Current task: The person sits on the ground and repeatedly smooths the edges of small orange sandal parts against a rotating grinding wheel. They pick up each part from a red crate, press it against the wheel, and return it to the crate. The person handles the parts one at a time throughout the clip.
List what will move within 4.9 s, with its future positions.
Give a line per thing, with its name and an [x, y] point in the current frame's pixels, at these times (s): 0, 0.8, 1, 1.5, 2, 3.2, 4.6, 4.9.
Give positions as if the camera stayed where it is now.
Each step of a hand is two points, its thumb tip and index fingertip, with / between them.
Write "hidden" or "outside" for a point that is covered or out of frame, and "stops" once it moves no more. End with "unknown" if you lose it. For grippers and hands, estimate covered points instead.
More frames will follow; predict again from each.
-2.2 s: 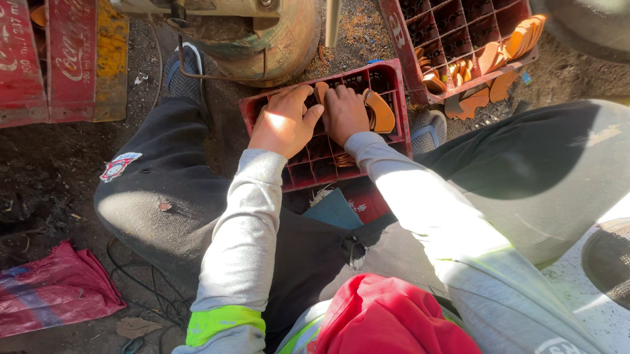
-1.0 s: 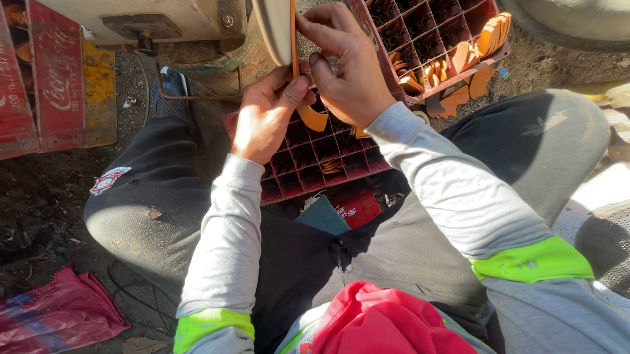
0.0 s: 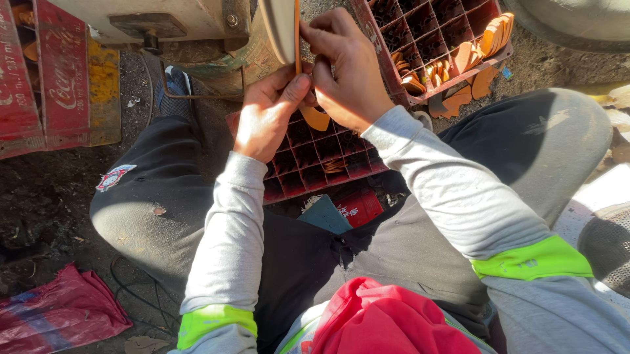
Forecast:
curved orange sandal part: [297, 37] [297, 43] [309, 80] [329, 87] [296, 32] [309, 70] [299, 36] [310, 71]
left hand: [302, 79]/[313, 71] [303, 88]/[310, 73] [326, 115]/[315, 93] [327, 113]/[304, 77] [302, 64]/[315, 64] [309, 99]/[313, 90] [305, 69]/[320, 60] [307, 98]/[300, 79]
right hand: [325, 56]/[299, 22] [321, 72]/[300, 31] [321, 113]/[295, 84] [344, 79]/[330, 64] [321, 35]/[299, 11] [335, 88]/[318, 84] [324, 54]/[299, 25] [342, 84]/[323, 78]

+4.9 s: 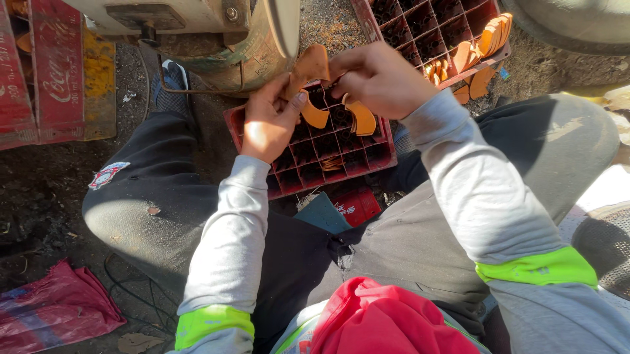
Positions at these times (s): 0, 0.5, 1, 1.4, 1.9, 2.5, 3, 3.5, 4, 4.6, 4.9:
curved orange sandal part: [309, 67] [329, 64] [307, 45] [316, 49] [300, 28] [332, 84] [313, 58] [297, 31] [297, 37] [306, 72] [314, 73]
left hand: [306, 95]/[299, 75] [327, 102]/[304, 64] [320, 94]/[322, 72] [327, 99]/[324, 75] [305, 70]/[314, 72] [324, 115]/[302, 99] [319, 92]/[313, 78] [306, 79]/[317, 72] [308, 74]/[319, 70] [310, 100]/[303, 89] [322, 105]/[306, 87]
right hand: [342, 81]/[323, 74] [344, 70]/[343, 58] [323, 52]/[313, 29] [320, 56]/[321, 32] [316, 45]/[293, 5] [339, 86]/[336, 67] [348, 36]/[323, 37] [328, 49]/[301, 19] [325, 56]/[304, 24] [335, 93]/[319, 82] [342, 85]/[320, 71]

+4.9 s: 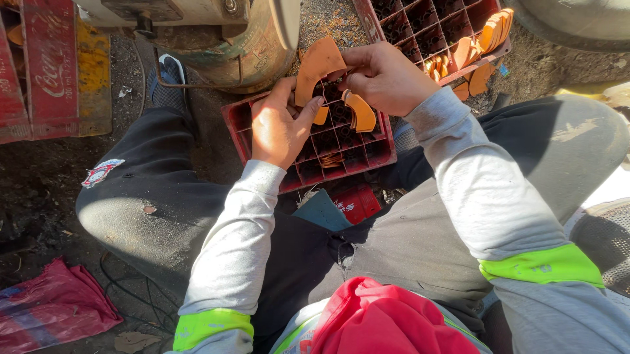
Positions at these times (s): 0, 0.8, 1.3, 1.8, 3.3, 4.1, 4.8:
curved orange sandal part: [317, 65] [359, 108] [361, 112] [364, 117] stops
curved orange sandal part: hidden hidden hidden hidden [308, 61] [312, 63] [298, 28]
left hand: [321, 100]/[306, 82] [319, 122]/[309, 97] [308, 115]/[297, 90] [303, 116]/[291, 95] [309, 98]/[302, 75] [312, 99]/[309, 73] [301, 77]/[312, 73]
right hand: [342, 80]/[320, 66] [371, 110]/[372, 100] [346, 101]/[352, 92] [313, 117]/[312, 105] [325, 75]/[315, 62] [333, 71]/[318, 59] [320, 52]/[299, 14]

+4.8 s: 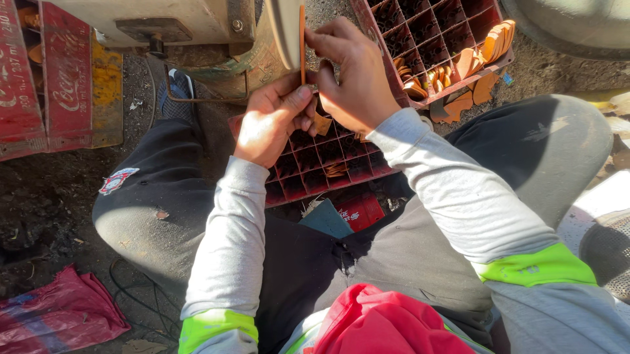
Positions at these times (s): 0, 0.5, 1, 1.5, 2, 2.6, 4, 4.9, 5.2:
curved orange sandal part: [302, 44] [321, 93] [316, 65] [302, 44] [306, 55] [306, 96] [366, 121] stops
left hand: [305, 91]/[316, 87] [342, 135]/[321, 129] [328, 103]/[321, 78] [307, 86]/[316, 74] [316, 94]/[318, 75] [321, 123]/[299, 91] [332, 125]/[329, 115] [310, 113]/[310, 103] [313, 115]/[308, 103]
right hand: [323, 66]/[302, 31] [339, 98]/[332, 77] [334, 45]/[318, 37] [330, 58]/[302, 29] [329, 68]/[310, 50] [343, 102]/[324, 91] [371, 114]/[368, 107] [311, 132]/[313, 114] [312, 121]/[316, 110]

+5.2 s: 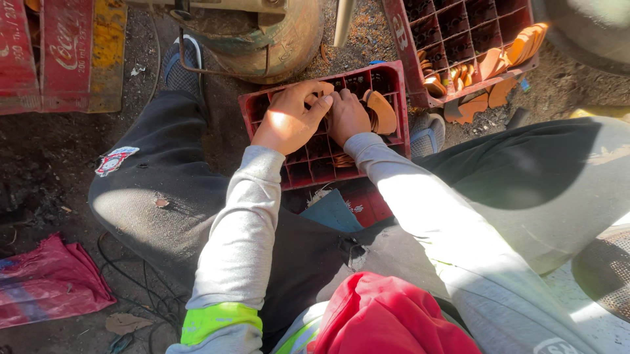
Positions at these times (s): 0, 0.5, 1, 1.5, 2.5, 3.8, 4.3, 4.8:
curved orange sandal part: hidden [354, 58] [333, 28] [336, 69] [332, 50] [352, 83] [333, 28] [338, 58]
left hand: [329, 101]/[324, 88] [359, 107]/[356, 74] [342, 71]/[346, 53] [340, 108]/[328, 68] [346, 98]/[343, 77] [343, 107]/[321, 67] [338, 63]/[348, 61] [337, 88]/[340, 80]
right hand: [323, 107]/[328, 96] [345, 94]/[361, 52] [347, 47]/outside [349, 79]/[340, 59] [360, 70]/[339, 49] [378, 76]/[368, 60] [359, 22]/[344, 6] [363, 70]/[342, 60]

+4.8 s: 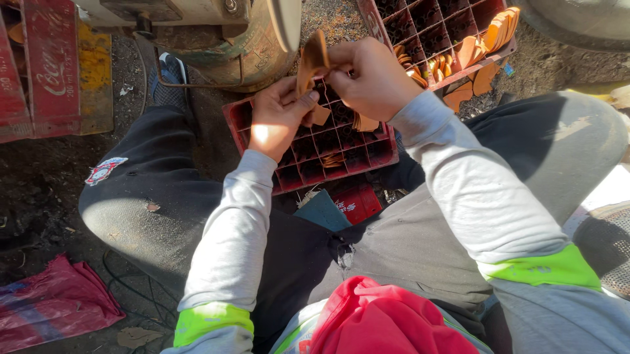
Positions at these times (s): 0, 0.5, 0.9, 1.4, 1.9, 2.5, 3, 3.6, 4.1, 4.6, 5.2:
curved orange sandal part: [312, 61] [300, 31] [307, 68] [300, 34] [311, 69] [300, 31] [323, 83] [364, 108] stops
left hand: [315, 90]/[318, 81] [310, 67]/[320, 65] [313, 92]/[315, 86] [313, 67]/[323, 66] [310, 96]/[300, 82] [308, 61]/[318, 65] [312, 101]/[305, 83] [320, 121]/[310, 94] [312, 115]/[298, 93] [308, 117]/[293, 93] [303, 114]/[289, 93]
right hand: [337, 70]/[316, 62] [324, 50]/[302, 9] [330, 83]/[313, 65] [322, 50]/[300, 15] [355, 90]/[331, 79] [326, 50]/[307, 5] [349, 67]/[334, 55] [375, 109]/[377, 104] [347, 98]/[352, 91] [315, 117]/[314, 102] [314, 131]/[313, 111]

